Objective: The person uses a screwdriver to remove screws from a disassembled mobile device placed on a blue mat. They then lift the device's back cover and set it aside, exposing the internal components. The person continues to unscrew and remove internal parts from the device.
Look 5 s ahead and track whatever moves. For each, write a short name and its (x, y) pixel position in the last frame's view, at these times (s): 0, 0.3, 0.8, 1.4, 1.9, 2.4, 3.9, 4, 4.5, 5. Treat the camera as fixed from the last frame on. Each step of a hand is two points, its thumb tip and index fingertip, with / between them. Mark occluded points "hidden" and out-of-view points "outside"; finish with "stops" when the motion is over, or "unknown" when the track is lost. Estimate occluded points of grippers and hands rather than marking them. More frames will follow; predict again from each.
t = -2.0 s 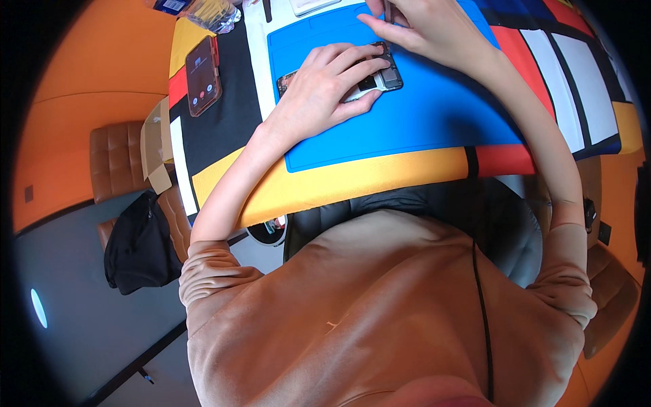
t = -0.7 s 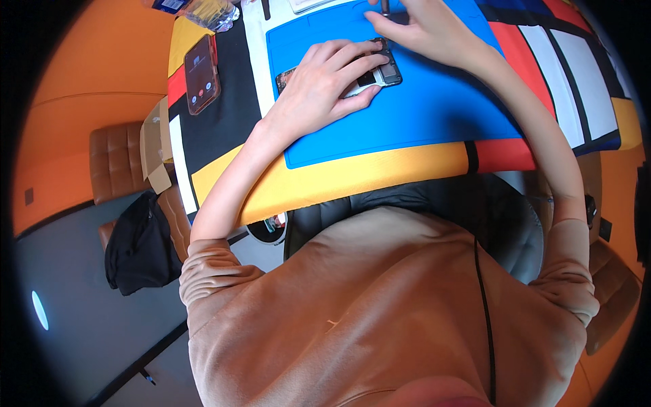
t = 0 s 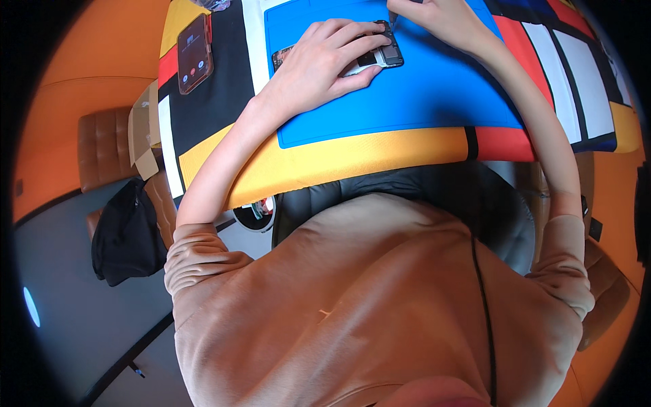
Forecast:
silver precision screwdriver: (393, 12) (394, 0) outside outside outside outside outside outside outside outside
left hand: (376, 69)/(384, 42) (378, 71)/(388, 52) (380, 70)/(390, 49) (380, 69)/(399, 38) (381, 72)/(396, 34) (367, 43)/(374, 9) (352, 33)/(360, 22) (358, 36)/(362, 23) (374, 48)/(369, 34) (372, 47)/(364, 42)
right hand: outside outside outside (382, 0)/outside outside outside outside outside outside outside

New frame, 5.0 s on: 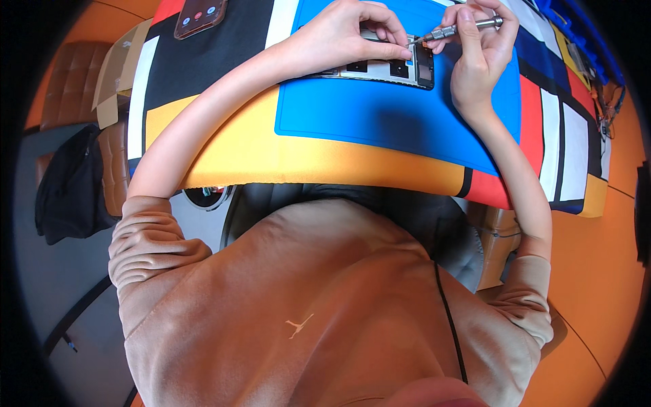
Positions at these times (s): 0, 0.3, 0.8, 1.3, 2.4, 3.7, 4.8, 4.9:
silver precision screwdriver: (460, 30) (459, 30) (458, 31) (474, 29) (464, 45) (459, 35) (462, 37) (464, 38)
left hand: (402, 58)/(396, 50) (401, 58)/(395, 50) (400, 58)/(394, 50) (406, 56)/(407, 38) (396, 83)/(415, 69) stops
right hand: (466, 8)/(475, 1) (467, 9)/(476, 3) (462, 12)/(474, 5) (478, 11)/(490, 4) (462, 26)/(468, 14) (441, 32)/(448, 11) (450, 38)/(454, 18) (451, 39)/(455, 22)

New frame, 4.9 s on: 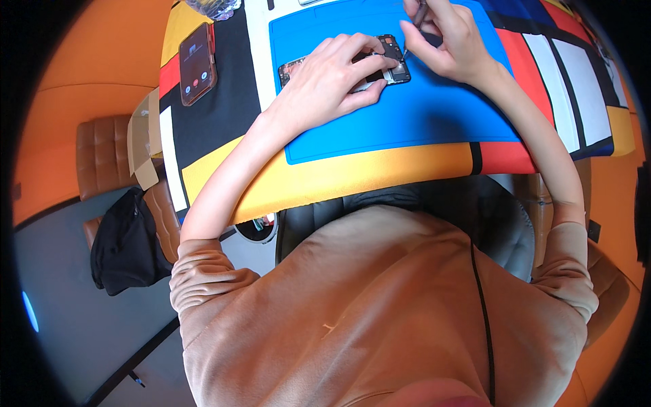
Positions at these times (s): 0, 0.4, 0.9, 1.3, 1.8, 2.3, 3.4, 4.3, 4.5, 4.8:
silver precision screwdriver: (418, 19) (415, 22) outside outside outside outside (404, 11) (428, 30) (424, 33) (420, 35)
left hand: (381, 85)/(393, 67) (381, 83)/(392, 66) (380, 86)/(397, 60) (378, 86)/(391, 63) (378, 87)/(394, 61) (370, 63)/(371, 41) (371, 59)/(365, 51) (370, 78)/(397, 66) (369, 79)/(396, 68) (352, 74)/(392, 67)
right hand: (408, 26)/(402, 8) (402, 27)/(401, 16) outside outside outside outside (385, 9)/outside (406, 29)/(413, 14) (402, 32)/(409, 19) (398, 36)/(404, 23)

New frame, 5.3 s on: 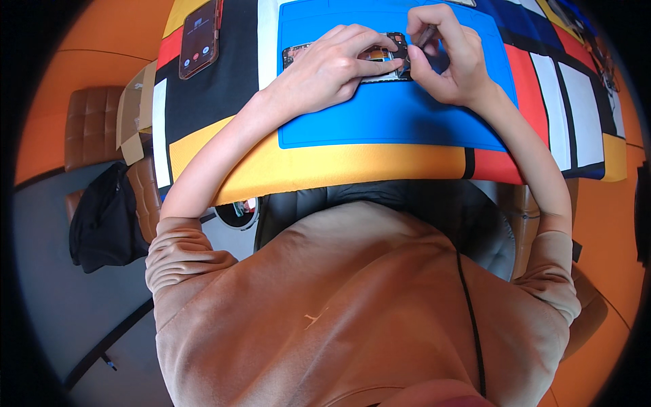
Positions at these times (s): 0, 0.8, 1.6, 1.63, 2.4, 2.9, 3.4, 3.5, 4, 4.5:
silver precision screwdriver: (421, 41) (414, 38) (421, 36) (422, 36) (425, 39) outside outside outside (429, 23) (424, 28)
left hand: (359, 66)/(399, 65) (362, 64)/(397, 63) (372, 62)/(403, 58) (372, 61)/(404, 58) (377, 74)/(397, 65) (373, 84)/(398, 72) (371, 73)/(389, 68) (366, 59)/(379, 55) (381, 61)/(370, 49) (378, 60)/(367, 56)
right hand: (405, 43)/(405, 31) (398, 46)/(400, 32) (417, 53)/(413, 37) (421, 51)/(414, 35) (404, 44)/(404, 49) outside outside outside (417, 1)/(411, 33) (412, 7)/(405, 39)

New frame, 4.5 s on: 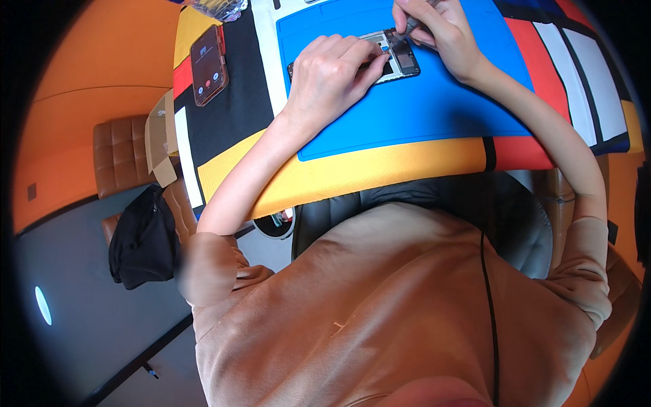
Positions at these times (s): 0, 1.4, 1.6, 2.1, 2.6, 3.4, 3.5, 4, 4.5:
silver precision screwdriver: (417, 19) (425, 16) (432, 8) (427, 14) (412, 32) (413, 30) (424, 30) (428, 41) (425, 43)
left hand: (382, 60)/(370, 58) (385, 62)/(369, 60) (389, 64)/(372, 57) (393, 72)/(393, 52) (396, 71)/(384, 61) (396, 72)/(385, 60) (396, 76)/(390, 61) (396, 83)/(404, 69) (396, 83)/(405, 69)
right hand: outside/(402, 34) outside/(407, 32) outside/(418, 19) outside/(421, 16) outside/(404, 32) outside/(404, 31) outside/(409, 32) outside/(414, 46) (400, 1)/(411, 47)

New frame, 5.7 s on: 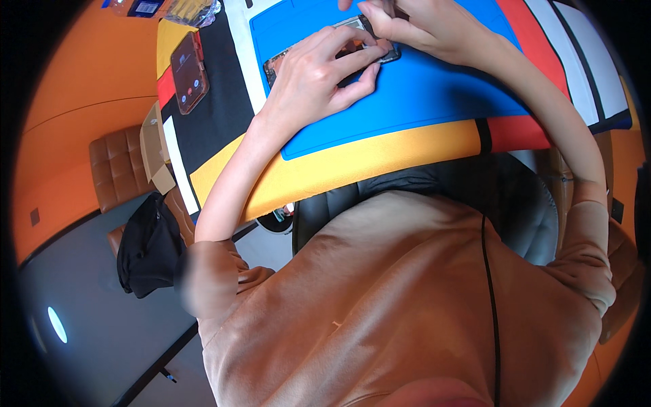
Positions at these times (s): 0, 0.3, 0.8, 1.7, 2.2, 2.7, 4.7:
silver precision screwdriver: (390, 12) (391, 7) (400, 1) (395, 3) (396, 4) (402, 17) (407, 12)
left hand: (375, 68)/(385, 54) (375, 67)/(387, 54) (375, 65)/(388, 51) (382, 73)/(377, 54) (378, 70)/(368, 57) (377, 71)/(370, 60) (383, 78)/(386, 53)
right hand: (360, 19)/(343, 5) (366, 18)/outside outside outside outside (374, 20)/(365, 7) outside

